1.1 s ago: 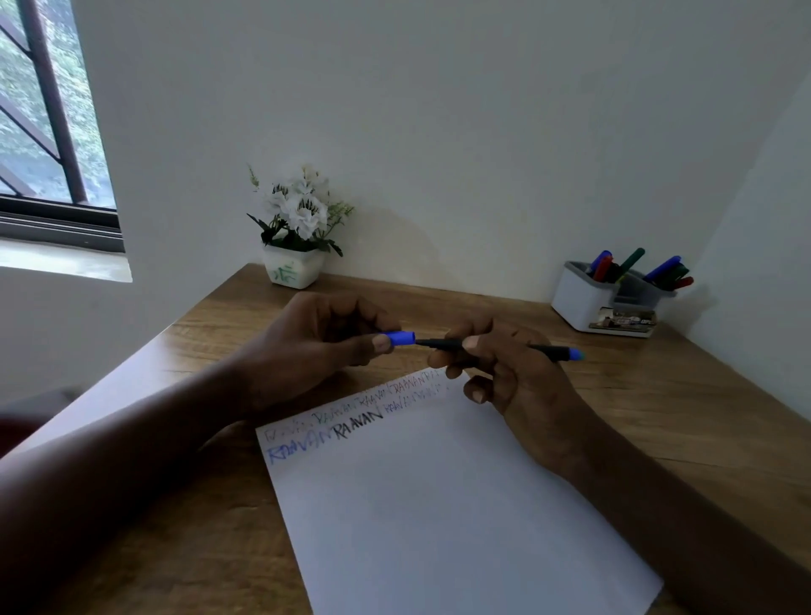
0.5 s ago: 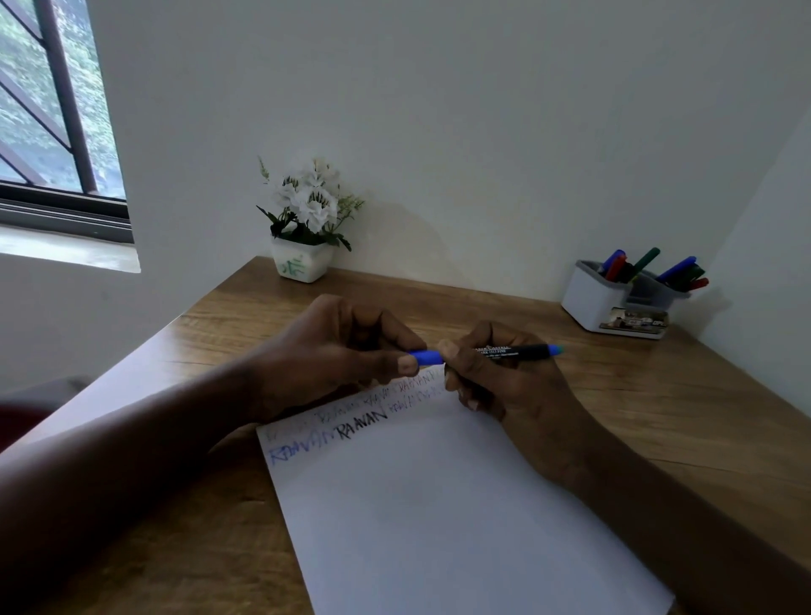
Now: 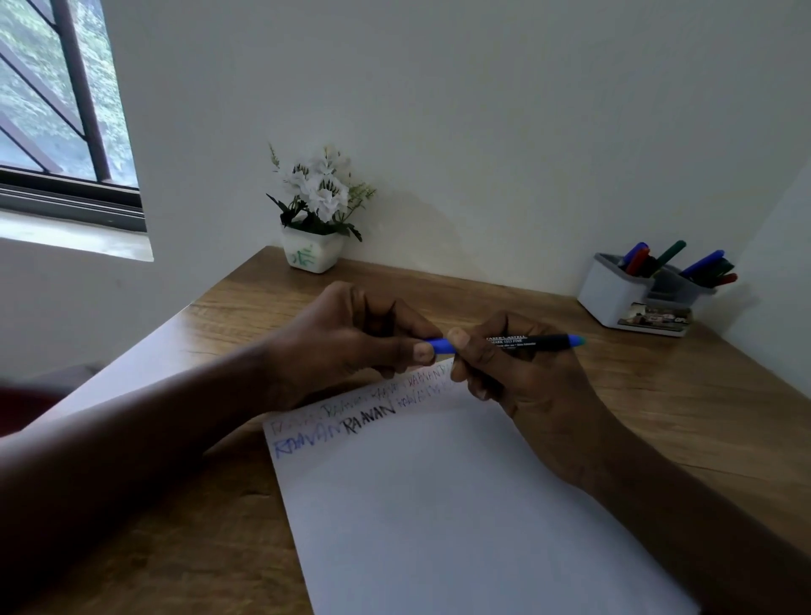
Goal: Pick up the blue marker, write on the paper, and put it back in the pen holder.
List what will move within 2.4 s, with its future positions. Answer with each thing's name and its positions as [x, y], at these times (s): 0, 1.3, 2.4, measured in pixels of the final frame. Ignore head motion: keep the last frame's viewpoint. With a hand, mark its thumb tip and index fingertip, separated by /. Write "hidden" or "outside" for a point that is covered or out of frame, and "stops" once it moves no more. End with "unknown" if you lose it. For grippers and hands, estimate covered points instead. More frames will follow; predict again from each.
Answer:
blue marker with black barrel: [509, 344] [650, 216] [707, 248]
blue marker cap: [438, 346] [672, 181] [717, 230]
left hand: [422, 357]/[431, 346] [433, 361]/[429, 321] [426, 365]/[402, 319]
right hand: [462, 335]/[458, 348] [661, 197]/[665, 170] [523, 417]/[503, 355]

